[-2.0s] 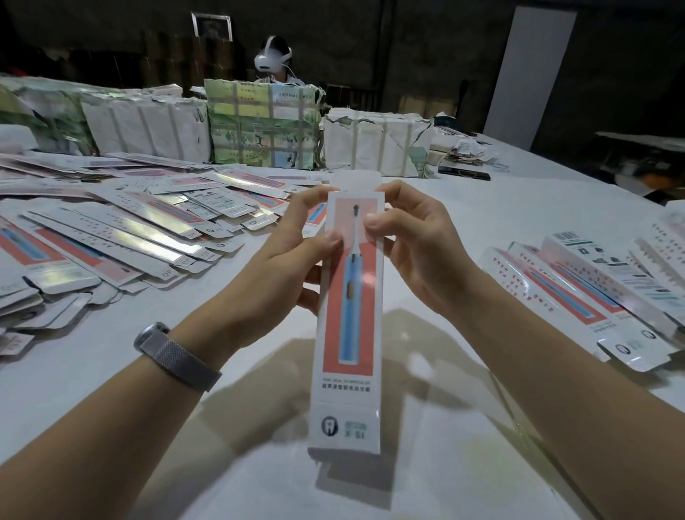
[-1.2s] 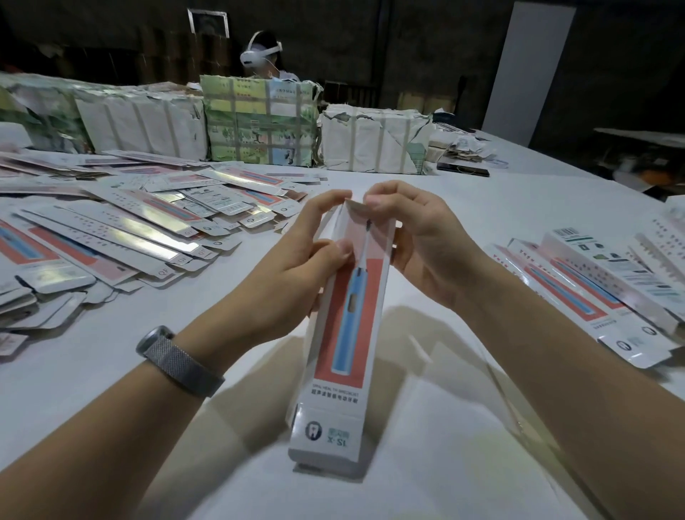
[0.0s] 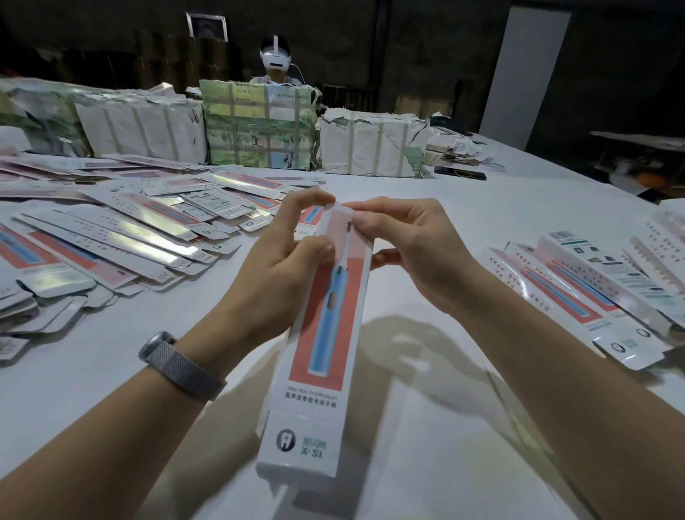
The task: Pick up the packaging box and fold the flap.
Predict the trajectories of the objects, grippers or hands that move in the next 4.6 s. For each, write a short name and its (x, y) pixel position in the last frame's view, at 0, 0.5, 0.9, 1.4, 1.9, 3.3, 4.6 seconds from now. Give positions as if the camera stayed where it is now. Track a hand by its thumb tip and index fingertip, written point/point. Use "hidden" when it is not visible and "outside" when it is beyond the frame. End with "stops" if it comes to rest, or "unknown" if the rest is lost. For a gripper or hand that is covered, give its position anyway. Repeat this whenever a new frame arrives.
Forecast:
pink and white toothbrush box: (321, 338) (407, 255) outside (611, 277) stops
pink and white toothbrush box: hidden hidden hidden hidden (95, 236) (326, 175) (325, 281)
left hand: (324, 240)/(336, 199) (327, 202)/(321, 170) (312, 234)/(335, 225) (318, 259)/(329, 264) (191, 255)/(169, 247) (345, 214)/(361, 133) (326, 222)/(317, 169)
right hand: (356, 216)/(339, 210) (359, 225)/(368, 157) (580, 230)/(589, 227) (405, 215)/(395, 216) (318, 243)/(304, 253) (338, 188)/(367, 137) (355, 199)/(344, 158)

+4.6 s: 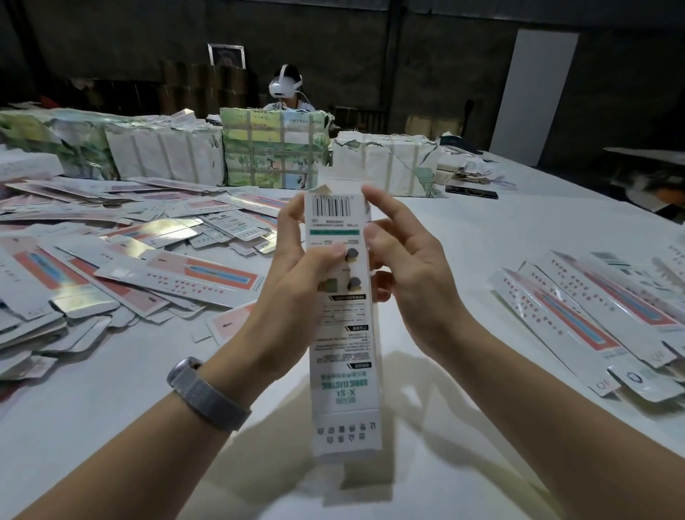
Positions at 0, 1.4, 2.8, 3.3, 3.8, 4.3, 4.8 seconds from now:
pink and white toothbrush box: (342, 316) (364, 367) (473, 291) outside (599, 284) stops
pink and white toothbrush box: (230, 322) (230, 322) (230, 322) (230, 322) (339, 288) (350, 307) (350, 321)
left hand: (341, 248)/(332, 198) (380, 293)/(353, 191) (356, 313)/(358, 190) unknown
right hand: (368, 226)/(357, 187) (375, 233)/(370, 243) (357, 258)/(361, 204) (606, 259)/(609, 251) (382, 266)/(370, 254) (373, 239)/(403, 182) (365, 252)/(374, 217)

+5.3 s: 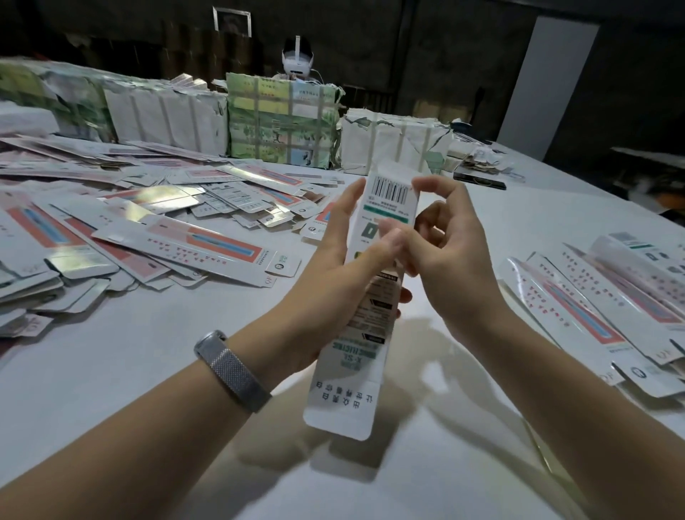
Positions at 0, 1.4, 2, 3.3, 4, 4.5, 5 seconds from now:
pink and white toothbrush box: (366, 300) (390, 334) (399, 347) (445, 291) outside (666, 274) (666, 274)
left hand: (403, 231)/(375, 168) (392, 250)/(391, 198) (408, 272)/(393, 171) (361, 206)/(363, 163) unknown
right hand: (382, 223)/(407, 188) (400, 227)/(397, 199) (406, 211)/(405, 218) (357, 250)/(383, 167) (606, 242)/(604, 223) (382, 266)/(373, 242) (381, 277)/(367, 266)

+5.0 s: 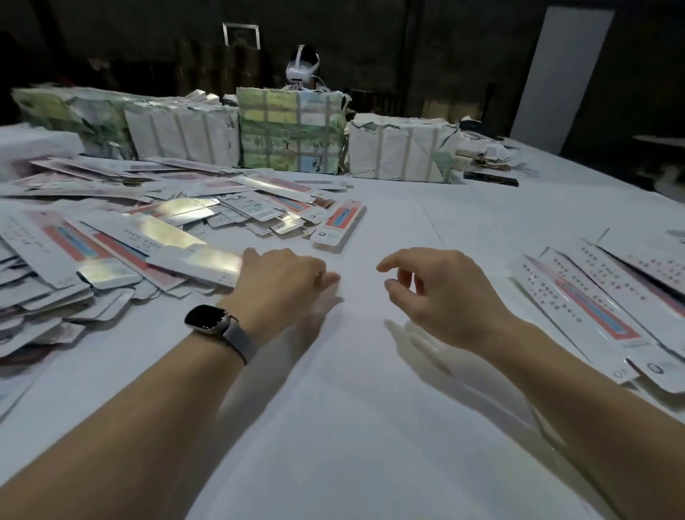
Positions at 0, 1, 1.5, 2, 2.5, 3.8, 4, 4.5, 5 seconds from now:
pink and white toothbrush box: (209, 266) (382, 266) (371, 289) (365, 292) (382, 324) (417, 336) (412, 321) (383, 320) (388, 309)
left hand: (336, 268)/(312, 282) (377, 227)/(381, 176) (344, 211)/(380, 205) (360, 212)/(355, 163) (373, 230)/(367, 212) (420, 235)/(414, 177) (425, 230)/(422, 180) (409, 216)/(412, 190) (420, 204)/(423, 183)
right hand: (389, 279)/(375, 269) (391, 227)/(366, 228) (360, 263)/(362, 231) (371, 269)/(363, 223) (394, 246)/(385, 201) (418, 193)/(414, 196) (425, 190)/(423, 196) (434, 193)/(418, 202) (450, 182)/(430, 192)

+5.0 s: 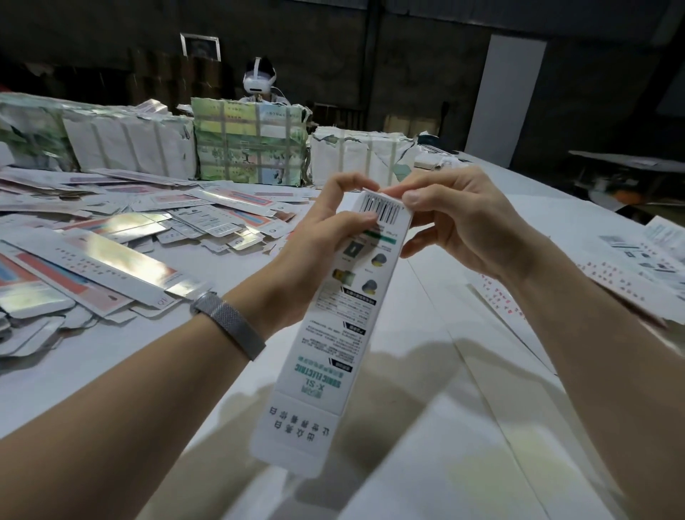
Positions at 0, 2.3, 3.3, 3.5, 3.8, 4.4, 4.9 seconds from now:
pink and white toothbrush box: (337, 327) (578, 300) stops
pink and white toothbrush box: (109, 263) hidden (103, 272) (173, 287) (262, 230) (370, 348) (365, 364)
left hand: (374, 215)/(375, 195) (345, 252)/(368, 256) (224, 283)/(185, 284) (202, 285)/(203, 260) (251, 239)/(237, 144) (332, 235)/(388, 277) (354, 254)/(338, 233)
right hand: (403, 193)/(383, 204) (474, 228)/(465, 222) (312, 317)/(306, 322) (316, 313)/(310, 318) (332, 285)/(322, 283) (357, 248)/(363, 222) (356, 259)/(361, 244)

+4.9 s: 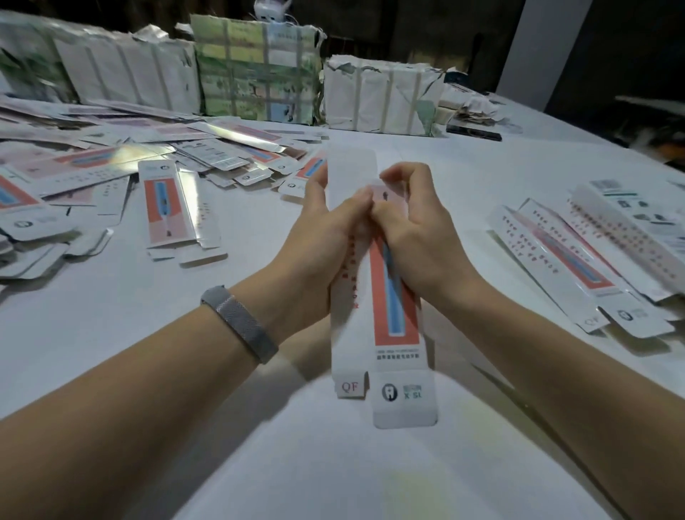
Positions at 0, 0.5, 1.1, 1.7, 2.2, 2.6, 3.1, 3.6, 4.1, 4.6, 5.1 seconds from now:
pink and white toothbrush box: (380, 289) (378, 289) (379, 289) (383, 303) (382, 306) (375, 319) (360, 317) (359, 310) (384, 272) outside outside
left hand: (369, 185)/(353, 163) (422, 194)/(356, 158) (379, 176)/(362, 152) (370, 176)/(368, 159) (374, 181)/(374, 168) (384, 190)/(387, 161) (388, 194)/(395, 169) (368, 180)/(370, 172) (357, 158)/(348, 148) (379, 173)/(387, 161) (364, 206)/(385, 206)
right hand: (372, 191)/(378, 176) (408, 157)/(396, 122) (397, 178)/(369, 168) (391, 181)/(393, 151) (397, 182)/(395, 180) (390, 188)/(382, 183) (400, 179)/(391, 182) (396, 176)/(374, 172) (342, 217)/(372, 133) (642, 167)/(645, 165) (486, 164)/(460, 158)

